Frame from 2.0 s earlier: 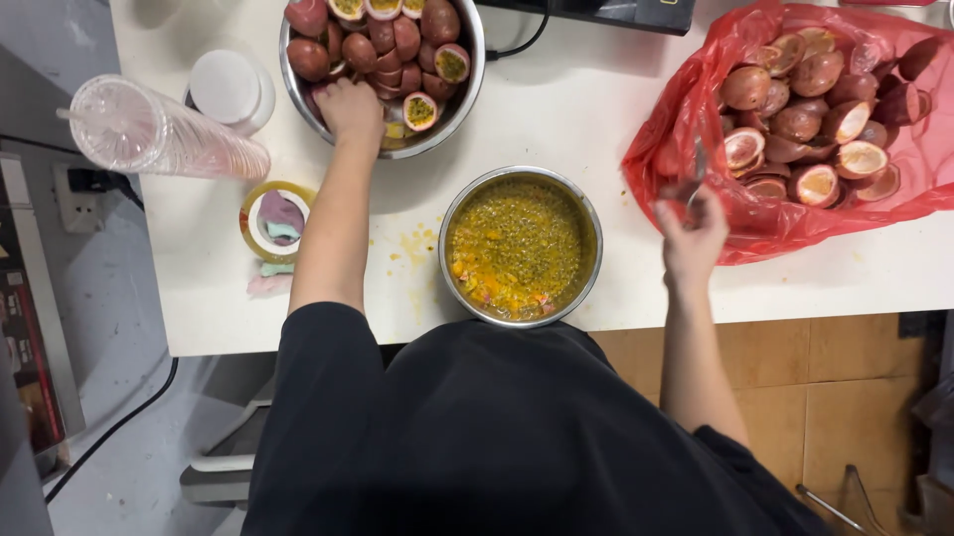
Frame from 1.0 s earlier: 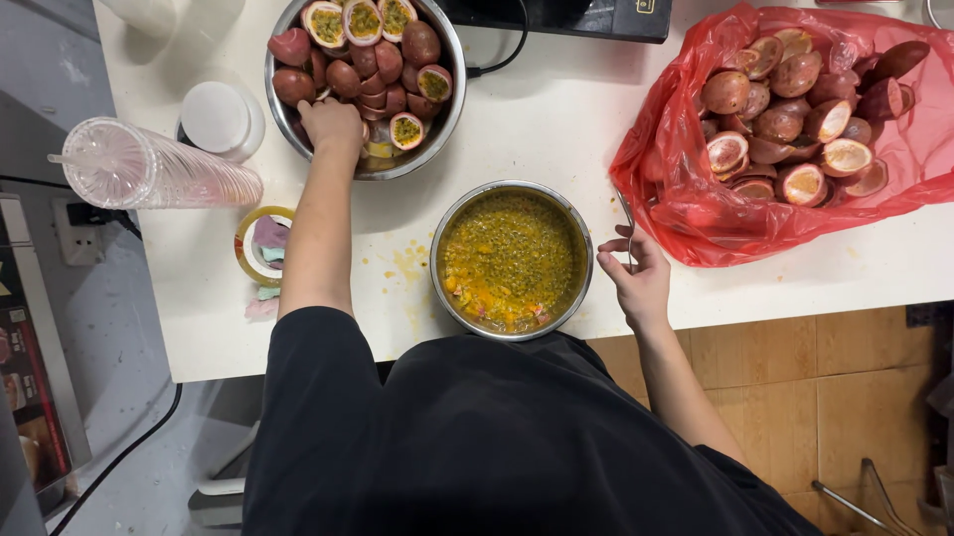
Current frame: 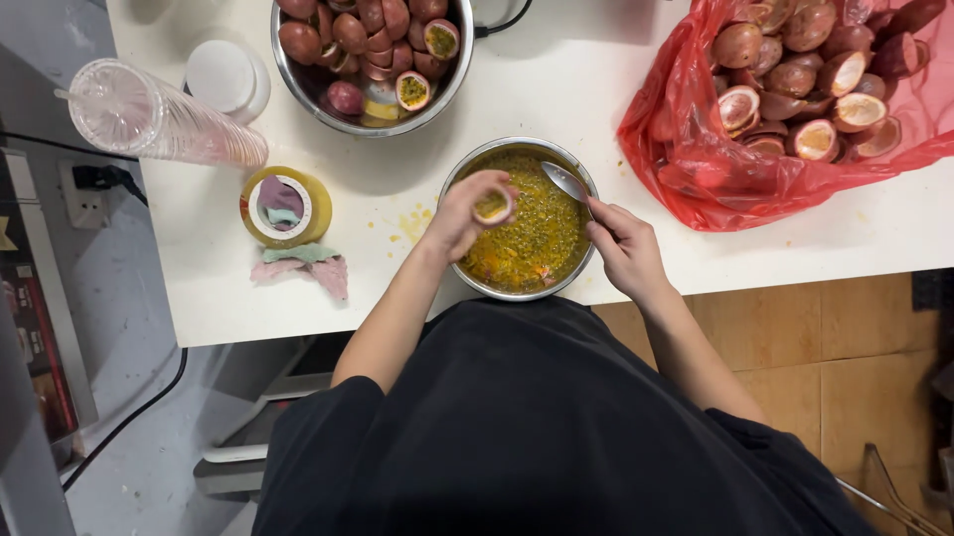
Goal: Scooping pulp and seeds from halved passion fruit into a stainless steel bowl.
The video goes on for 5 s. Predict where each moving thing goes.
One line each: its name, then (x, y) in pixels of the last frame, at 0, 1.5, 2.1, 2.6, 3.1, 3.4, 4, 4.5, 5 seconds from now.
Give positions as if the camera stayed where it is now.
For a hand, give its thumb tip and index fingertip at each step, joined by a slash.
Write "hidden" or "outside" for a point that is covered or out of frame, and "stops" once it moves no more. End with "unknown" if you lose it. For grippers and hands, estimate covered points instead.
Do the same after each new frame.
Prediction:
metal spoon: (575, 191) (537, 223) (534, 233) (530, 224) (537, 230) (531, 240) (530, 244) (517, 253) (517, 244)
passion fruit half: (492, 205) (504, 223) (508, 213) (509, 209) (507, 221) (502, 219) stops
left hand: (503, 188)/(504, 182) (493, 190)/(515, 191) (511, 193)/(526, 195) (509, 193)/(522, 195) (515, 213)/(525, 208) (508, 200)/(520, 199) (497, 201)/(509, 201) (492, 209)/(503, 207) (500, 212)/(509, 208)
right hand: (590, 226)/(583, 200) (561, 249)/(544, 224) (553, 253)/(535, 228) (547, 248)/(534, 227) (556, 251)/(541, 236) (556, 265)/(534, 244) (562, 269)/(536, 248) (534, 267)/(519, 257) (530, 261)/(521, 249)

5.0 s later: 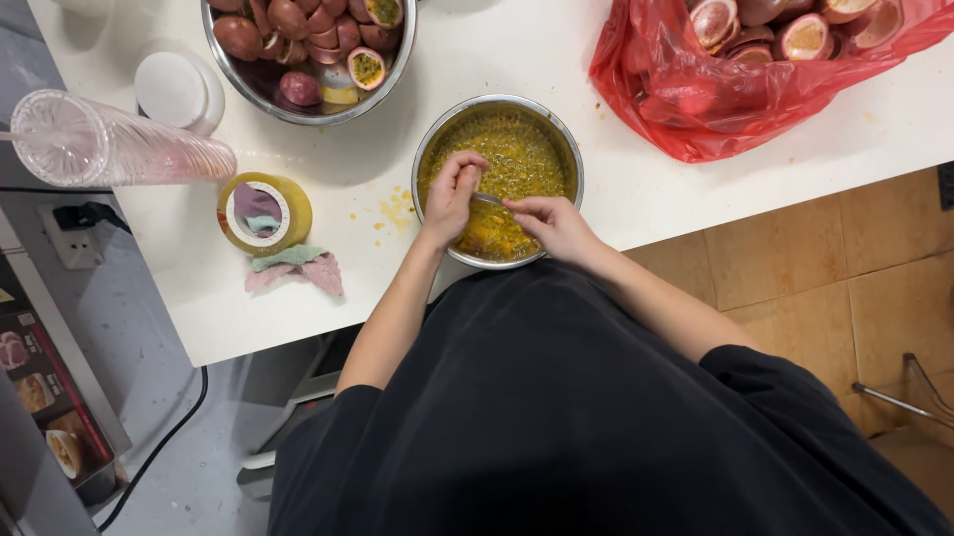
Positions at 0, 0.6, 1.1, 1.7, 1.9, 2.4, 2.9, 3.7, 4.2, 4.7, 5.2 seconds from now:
metal spoon: (499, 203) (514, 207) (472, 223) (491, 172) (668, 50) outside (557, 143) (542, 133) (501, 167) (506, 207) (515, 188)
passion fruit half: (467, 182) (440, 202) (411, 201) (487, 205) (646, 96) outside stops
passion fruit half: (367, 69) (367, 69) (367, 69) (367, 69) (367, 69) (367, 69) (366, 61) (356, 41) (472, 166) (481, 178) (487, 161)
left hand: (475, 171)/(484, 165) (452, 193)/(456, 182) (419, 194)/(418, 178) (445, 174)/(477, 158) (415, 166)/(433, 146) (321, 127)/(304, 114) (353, 34)/(344, 56) (327, 11)/(366, 23) (454, 136)/(481, 142) (479, 153)/(497, 166) (492, 150)/(501, 157)
right hand: (516, 218)/(505, 208) (536, 223)/(521, 210) (491, 237)/(474, 225) (495, 226)/(515, 136) (639, 109)/(700, 55) outside (557, 180)/(570, 147) (551, 174)/(551, 144) (536, 194)/(516, 168) (533, 224)/(515, 210) (533, 202)/(520, 187)

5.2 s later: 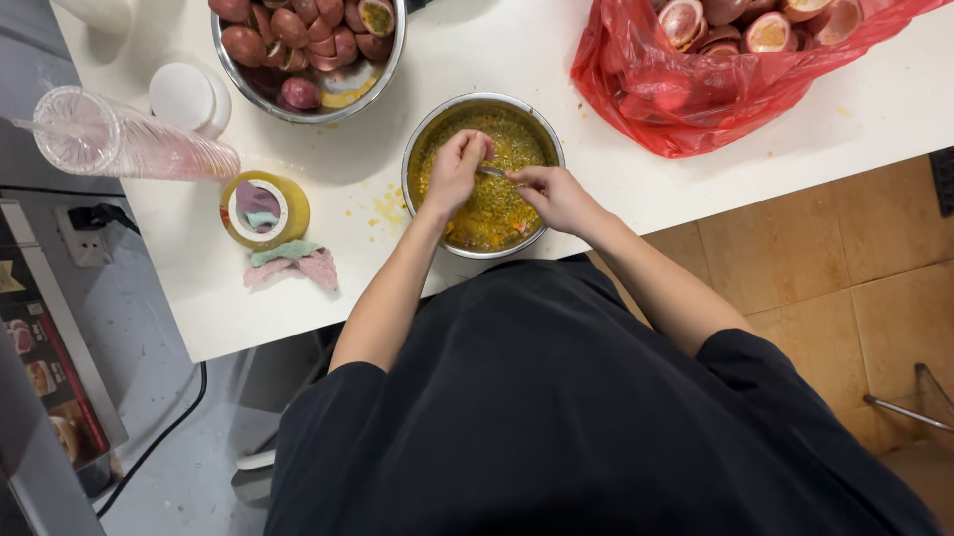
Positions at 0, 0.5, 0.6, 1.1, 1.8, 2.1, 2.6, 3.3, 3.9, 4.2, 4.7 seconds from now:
metal spoon: (504, 174) (514, 180) (515, 187) (519, 177) (515, 203) (478, 208) (472, 206) (493, 203) (470, 208) (494, 200) (575, 109)
passion fruit half: (477, 153) (487, 158) (481, 157) (479, 168) (440, 199) (435, 203) (422, 204) (433, 197) (420, 201) (419, 189) (554, 153)
left hand: (481, 140)/(490, 148) (487, 141)/(498, 146) (484, 139)/(496, 144) (477, 148)/(490, 151) (436, 182)/(439, 179) (429, 186)/(433, 183) (409, 188)/(415, 181) (429, 177)/(433, 175) (410, 187)/(416, 181) (398, 179)/(415, 168) (537, 122)/(536, 99)
right hand: (521, 187)/(508, 173) (534, 192)/(513, 182) (546, 199)/(521, 190) (547, 189)/(525, 179) (541, 212)/(518, 202) (506, 217)/(484, 208) (504, 220)/(476, 208) (518, 213)/(496, 203) (503, 220)/(475, 208) (518, 211)/(495, 202) (563, 186)/(604, 82)

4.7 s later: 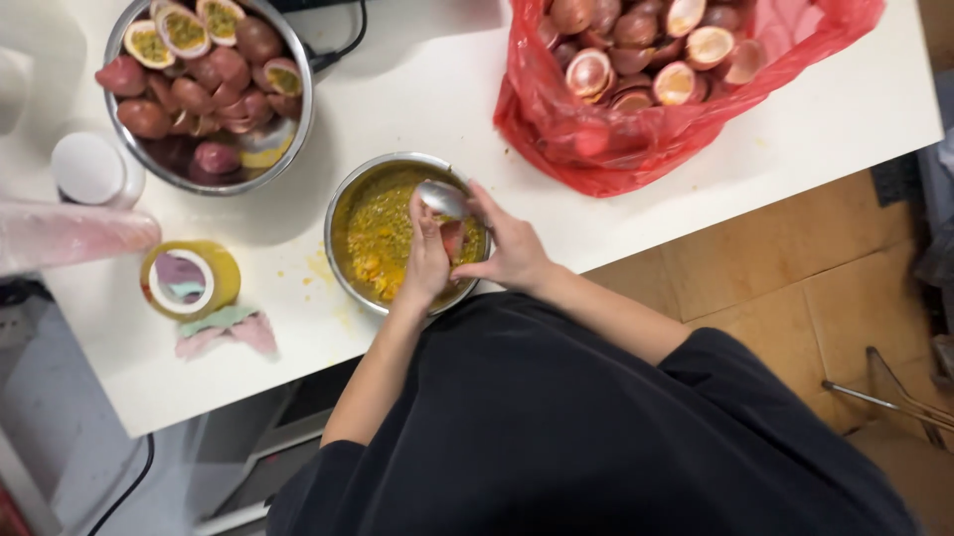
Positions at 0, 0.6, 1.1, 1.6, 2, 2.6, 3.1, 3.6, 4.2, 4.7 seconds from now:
metal spoon: (455, 204) outside (666, 49) (588, 118) (434, 213) (421, 249) (421, 246) (430, 241) (428, 254) (424, 250)
passion fruit half: (449, 238) (739, 18) (711, 15) stops
purple passion fruit half: (216, 158) (216, 158) (212, 159) (207, 161) (375, 226) (392, 242) (394, 236) (398, 242) (396, 244) (390, 240)
left hand: (419, 219)/(426, 184) (286, 212)/(289, 193) (238, 173)/(223, 167) (240, 167)/(214, 162) (339, 212)/(381, 202) (364, 222)/(396, 217) (381, 218)/(406, 215) (389, 226)/(407, 214) stops
right hand: (456, 276)/(477, 179) (697, 34)/outside (618, 101)/(669, 46) (566, 152)/(589, 98) (472, 223)/(451, 207) (448, 255)/(436, 247) (444, 254)/(432, 248) (447, 250)/(437, 244) (448, 259)/(436, 252) (442, 255)/(432, 249)

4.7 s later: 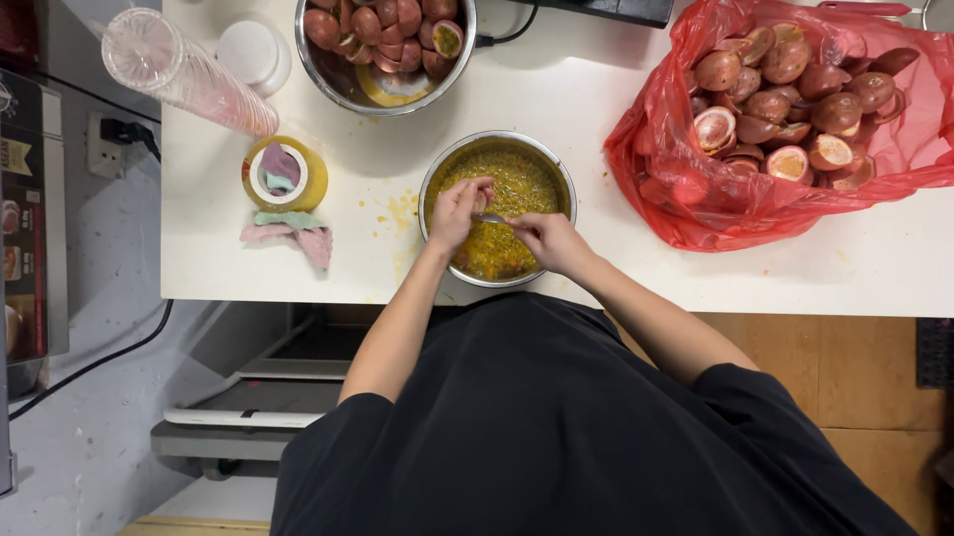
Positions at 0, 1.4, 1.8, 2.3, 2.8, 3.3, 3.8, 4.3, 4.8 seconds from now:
metal spoon: (502, 220) (499, 217) (507, 227) (497, 238) (466, 252) (463, 247) (463, 249) (469, 242) (475, 243)
purple passion fruit half: (475, 201) (474, 195) (472, 200) (442, 222) (431, 226) (426, 227) (422, 222) (421, 225) (436, 227)
left hand: (475, 187)/(492, 185) (471, 178)/(489, 175) (475, 189)/(491, 186) (448, 211)/(457, 202) (432, 220)/(434, 201) (424, 220)/(429, 202) (417, 214)/(423, 196) (414, 215)/(423, 200) (435, 218)/(442, 204)
right hand: (517, 230)/(509, 223) (513, 230)/(505, 220) (525, 240)/(515, 235) (515, 252)/(505, 241) (485, 266)/(470, 254) (482, 262)/(469, 249) (482, 262)/(468, 253) (490, 257)/(477, 244) (496, 253)/(483, 239)

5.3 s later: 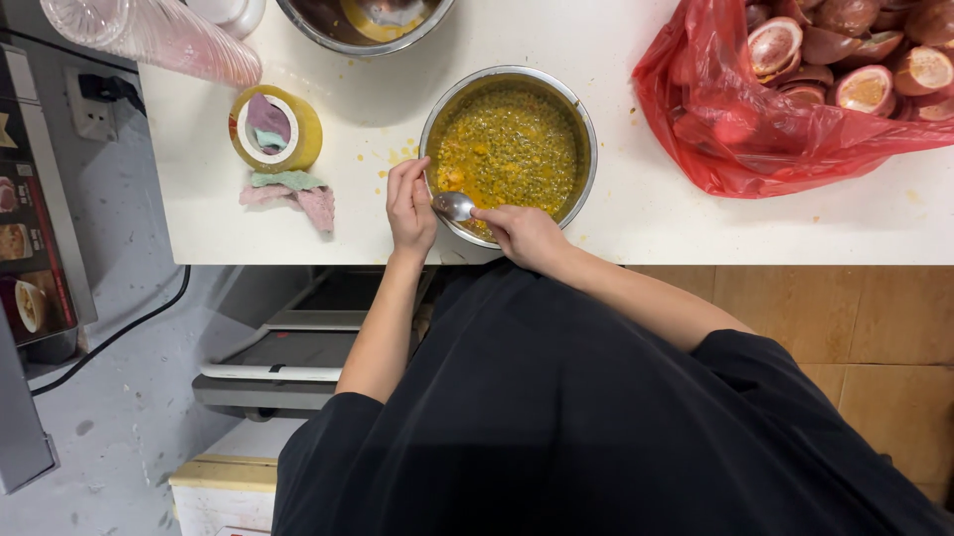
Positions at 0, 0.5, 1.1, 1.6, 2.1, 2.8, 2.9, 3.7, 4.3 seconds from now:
metal spoon: (468, 210) (477, 203) (474, 206) (472, 165) outside (695, 110) (684, 114) (540, 144) (520, 159)
purple passion fruit half: (423, 189) (417, 188) (410, 190) (477, 199) (870, 34) (914, 17) stops
passion fruit half: hidden hidden hidden hidden hidden outside outside (481, 141) (486, 162)
left hand: (418, 179)/(426, 160) (411, 178)/(421, 160) (394, 177)/(410, 159) (433, 164)/(464, 143) (411, 134)/(420, 122) outside outside (449, 120)/(493, 123) (476, 133)/(500, 133)
right hand: (490, 227)/(474, 213) (495, 222)/(479, 209) (494, 216)/(479, 207) (475, 228)/(494, 131) (818, 38)/outside (649, 147)/(700, 98) (643, 154)/(691, 106) (567, 170)/(557, 145) (542, 180)/(528, 158)

